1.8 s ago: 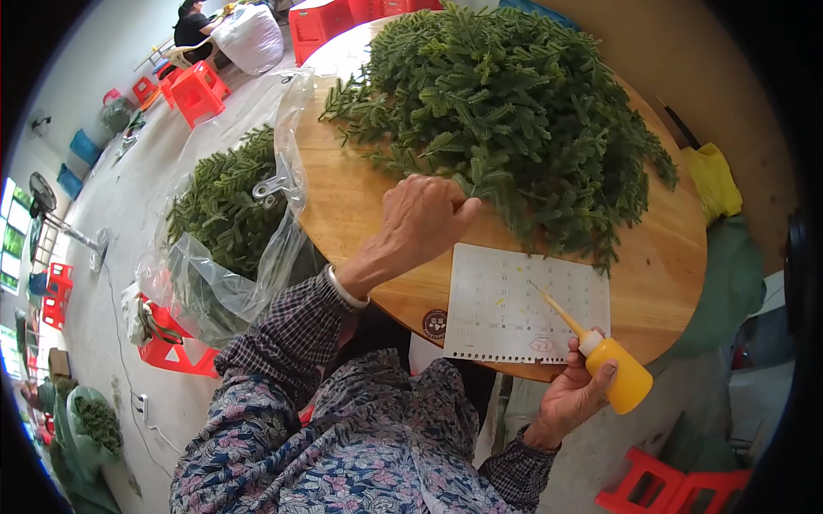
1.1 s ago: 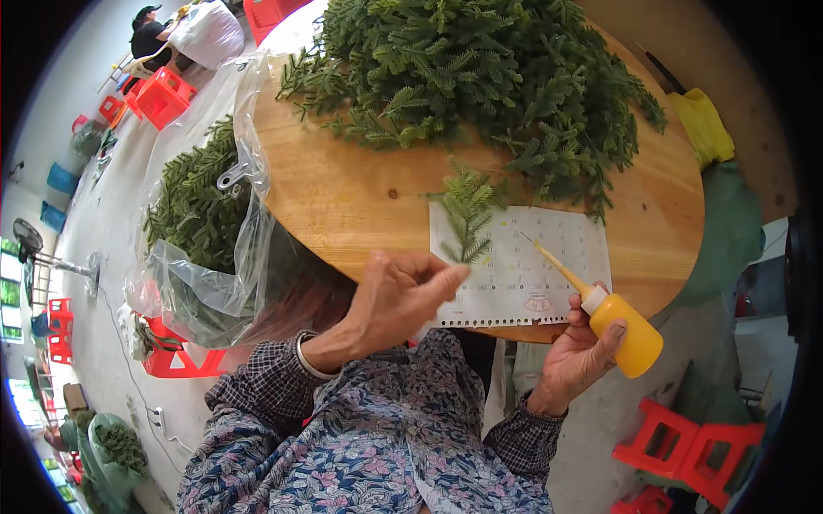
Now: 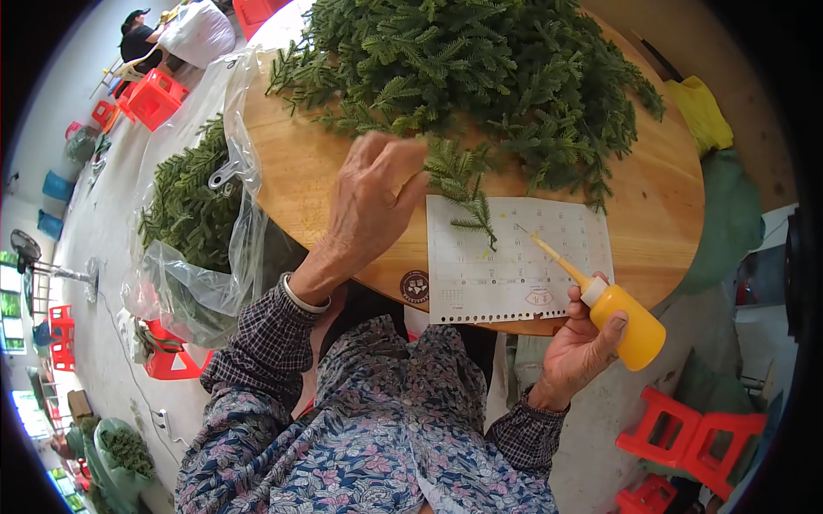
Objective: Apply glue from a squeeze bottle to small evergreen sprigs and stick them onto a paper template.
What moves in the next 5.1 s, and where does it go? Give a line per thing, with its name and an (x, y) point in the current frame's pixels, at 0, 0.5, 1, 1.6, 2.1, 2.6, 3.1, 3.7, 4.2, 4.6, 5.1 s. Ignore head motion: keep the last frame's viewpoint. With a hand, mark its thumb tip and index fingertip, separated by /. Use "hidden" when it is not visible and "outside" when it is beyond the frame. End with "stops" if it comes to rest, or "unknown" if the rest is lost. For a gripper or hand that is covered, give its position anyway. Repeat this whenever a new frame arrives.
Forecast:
yellow glue squeeze bottle: (625, 324) (626, 326) (626, 327) (633, 351) (624, 352) (614, 338) (616, 341) (614, 350) (617, 358) (618, 358) (620, 365)
small evergreen sprig: (460, 188) (477, 205) (480, 278) (496, 292) (502, 283) hidden hidden (505, 286) stops
left hand: (425, 186)/(436, 176) (450, 189)/(484, 176) (451, 279)/(467, 240) (476, 313)/(480, 269) (470, 318)/(480, 267) unknown
right hand: (620, 315)/(620, 287) (624, 315)/(623, 288) (624, 317)/(622, 289) (641, 353)/(633, 309) (623, 355)/(627, 306) (600, 331)/(614, 290) (601, 332)/(616, 294) (597, 343)/(616, 304) (597, 348)/(617, 308) (602, 349)/(620, 311) (599, 354)/(622, 317)

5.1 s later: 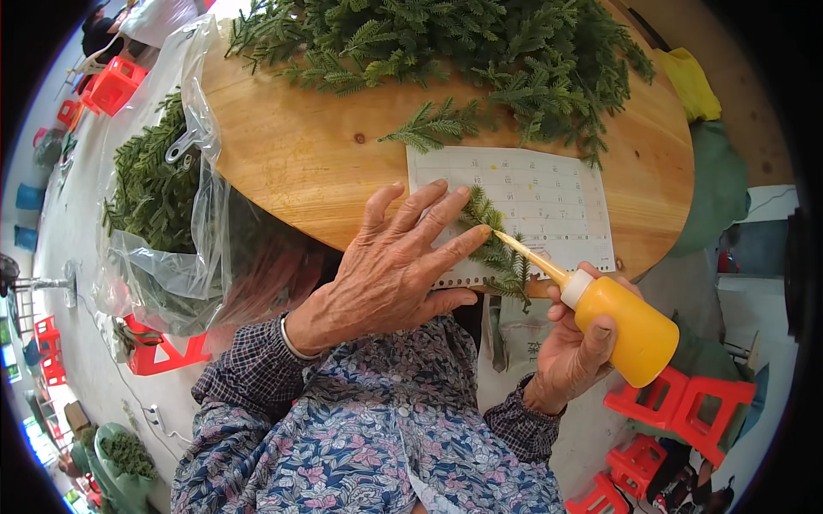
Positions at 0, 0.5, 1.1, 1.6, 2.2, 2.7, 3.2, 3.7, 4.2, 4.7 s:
yellow glue squeeze bottle: (624, 329) (625, 336) (638, 365) (618, 354) (616, 370) (611, 370) (614, 378) (616, 385) stops
right hand: (604, 317)/(623, 278) (601, 324)/(623, 284) (616, 351)/(640, 302) (591, 345)/(629, 299) (588, 360)/(630, 314) (576, 363)/(626, 311) (576, 366)/(627, 317) (589, 379)/(628, 327) (593, 382)/(629, 334) (604, 381)/(635, 336)

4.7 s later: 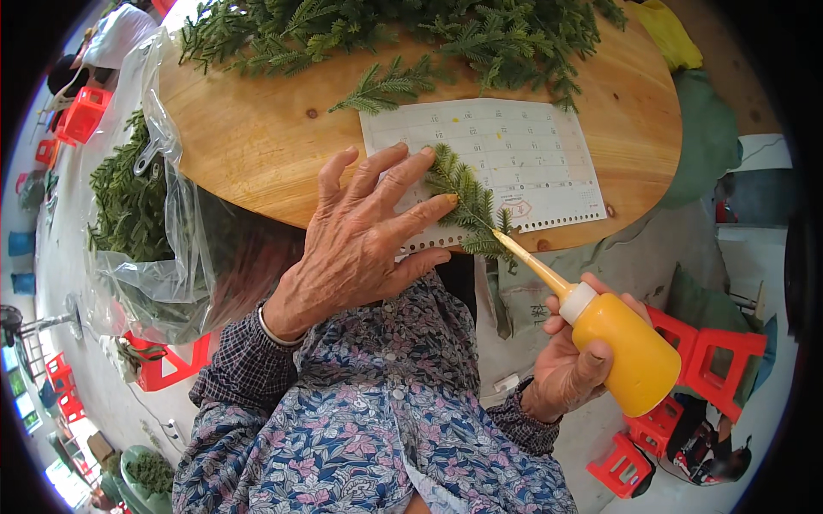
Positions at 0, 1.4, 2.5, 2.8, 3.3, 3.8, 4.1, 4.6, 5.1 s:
yellow glue squeeze bottle: (624, 351) (624, 340) (624, 353) (624, 357) (653, 301) (633, 213) (626, 206) (626, 218) (626, 220)
small evergreen sprig: hidden (455, 203) (456, 206) (456, 207) (470, 210) (352, 125) hidden hidden hidden
small evergreen sprig: (387, 86) (387, 86) (387, 86) (387, 86) (387, 86) (387, 86) (387, 86) (405, 95) (429, 147)
right hand: (603, 347)/(634, 295) (622, 341)/(625, 298) unknown

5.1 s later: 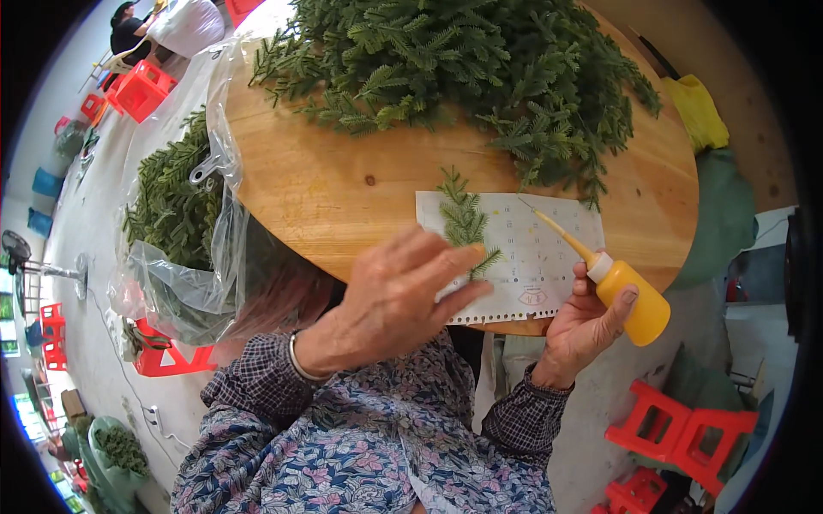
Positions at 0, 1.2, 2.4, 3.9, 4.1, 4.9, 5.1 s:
yellow glue squeeze bottle: (630, 301) (593, 272) (609, 285) (609, 302) (609, 307) (614, 329) (616, 332)
small evergreen sprig: (464, 224) hidden (477, 232) hidden (480, 230) stops
right hand: (634, 289)/(620, 266) (568, 254)/(591, 223) (565, 265)/(605, 238) (547, 284)/(593, 256) (543, 289)/(597, 260) (558, 307)/(612, 278) (567, 309)/(616, 279)

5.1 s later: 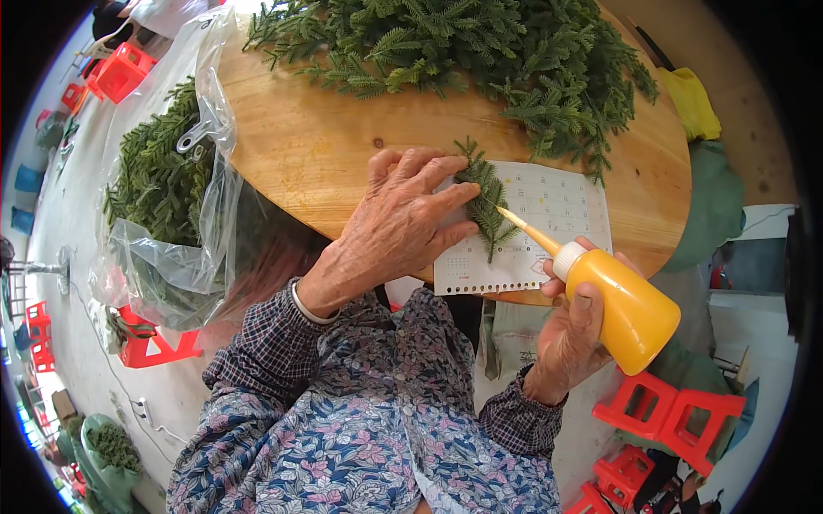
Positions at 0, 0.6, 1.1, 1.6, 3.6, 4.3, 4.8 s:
yellow glue squeeze bottle: (620, 306) (619, 321) (617, 332) (613, 341) (609, 365) stops
right hand: (573, 282)/(618, 256) (570, 298)/(619, 271) (577, 311)/(617, 281) (576, 319)/(616, 287) (590, 357)/(621, 321) (588, 356)/(618, 319) (582, 353)/(612, 318)

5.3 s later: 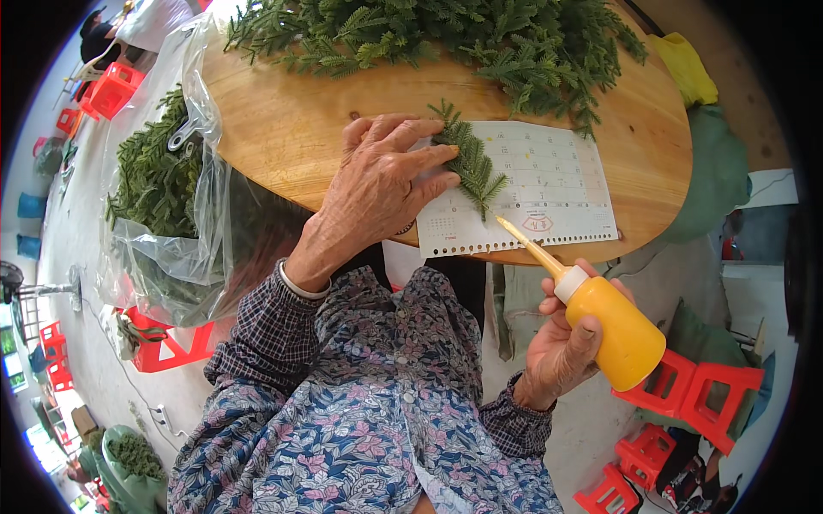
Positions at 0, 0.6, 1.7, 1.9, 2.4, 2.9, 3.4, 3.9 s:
yellow glue squeeze bottle: (613, 329) (614, 333) (614, 330) (614, 330) (616, 328) (638, 243) (617, 210) (618, 218)
small evergreen sprig: (467, 159) hidden (466, 158) (466, 158) (467, 157) (481, 158) (482, 150) (186, 49)

